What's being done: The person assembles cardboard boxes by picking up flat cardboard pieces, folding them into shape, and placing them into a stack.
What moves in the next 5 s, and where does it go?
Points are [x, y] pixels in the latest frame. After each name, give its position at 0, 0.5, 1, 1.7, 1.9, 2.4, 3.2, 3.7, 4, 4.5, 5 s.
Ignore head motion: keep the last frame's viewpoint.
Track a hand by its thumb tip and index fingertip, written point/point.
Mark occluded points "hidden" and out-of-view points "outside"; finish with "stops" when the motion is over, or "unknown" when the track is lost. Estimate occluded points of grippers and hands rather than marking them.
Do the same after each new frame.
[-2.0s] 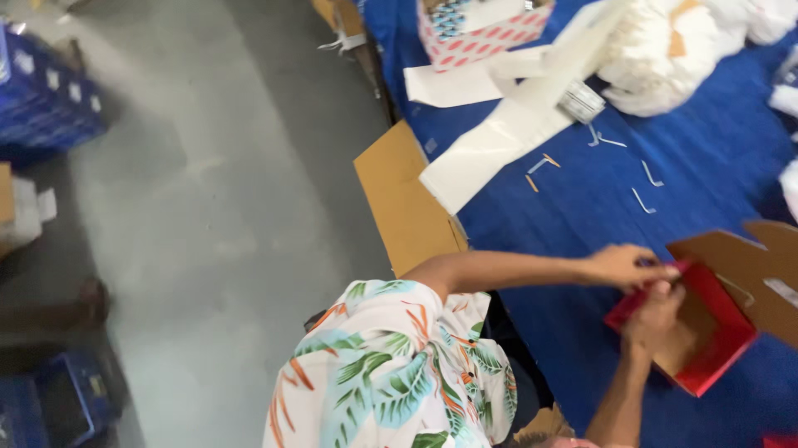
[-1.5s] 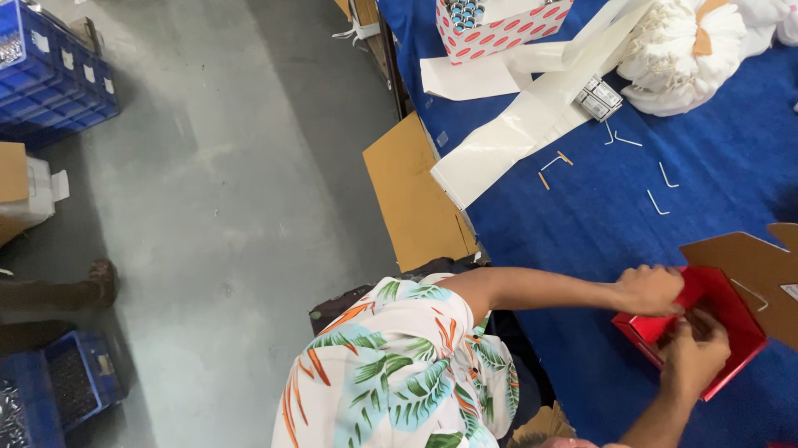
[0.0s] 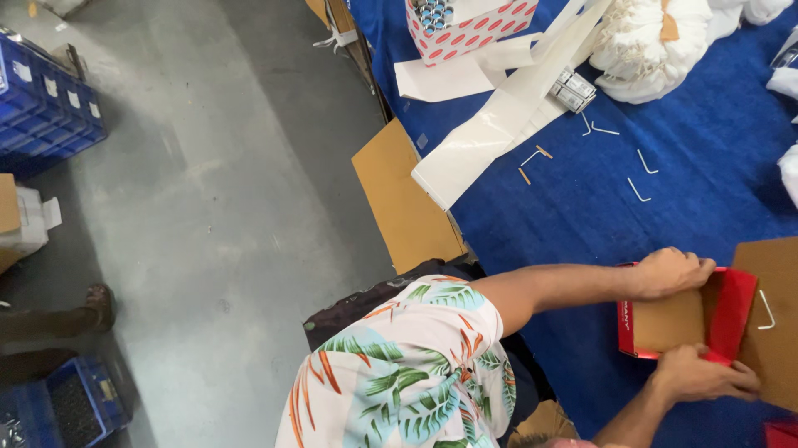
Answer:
red cardboard box with open lid: [687, 314] [686, 318] [684, 316] [690, 305] [705, 296] [734, 371] outside outside outside outside hidden
left hand: [699, 273]/[698, 263] [684, 276]/[690, 259] [679, 276]/[685, 262] [670, 272]/[681, 253] [670, 270]/[674, 248] [634, 268]/[634, 278] outside outside outside outside [704, 436]/[721, 412]
right hand: [701, 354]/[733, 364] [708, 358]/[732, 364] [684, 349]/[707, 364] [678, 346]/[700, 352] [689, 346]/[748, 354] [735, 425]/outside outside outside outside unknown

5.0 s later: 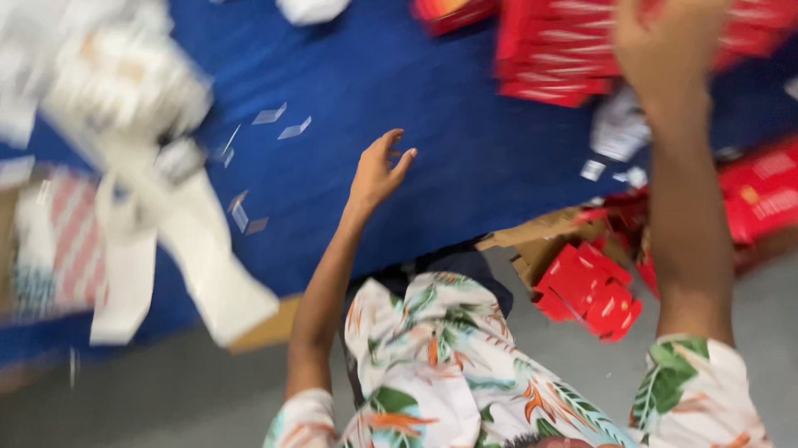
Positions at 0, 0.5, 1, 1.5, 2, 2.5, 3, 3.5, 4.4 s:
bundle of flat red box blanks: [586, 292] [586, 292] [586, 292] [586, 292] [586, 292] [586, 292] [586, 292] [586, 292] [569, 255]
left hand: [414, 147]/[399, 124] [328, 178]/[303, 163] [356, 167]/[330, 150] [474, 165]/[459, 144] [470, 157]/[460, 139] [478, 164]/[471, 148] [448, 178]/[436, 162] [464, 156]/[449, 149] [543, 237]/[520, 224]
right hand: [638, 18]/[643, 26] [464, 160]/[470, 140] [552, 341]/[553, 349] [518, 370]/[511, 386] [513, 372]/[517, 369] [540, 363]/[541, 363] [574, 361]/[573, 362] [624, 338]/[629, 338] [615, 296]/[622, 305]

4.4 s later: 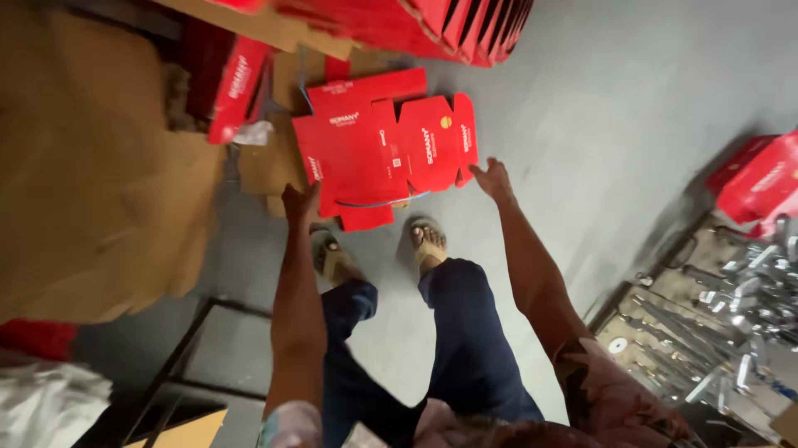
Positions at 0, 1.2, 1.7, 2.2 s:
bundle of flat red box blanks: [384, 149] [380, 376] outside outside
left hand: [322, 177]/[288, 180] outside unknown
right hand: [468, 161]/[491, 153] [483, 291]/[479, 278] [358, 351]/[367, 340] [406, 282]/[418, 278]

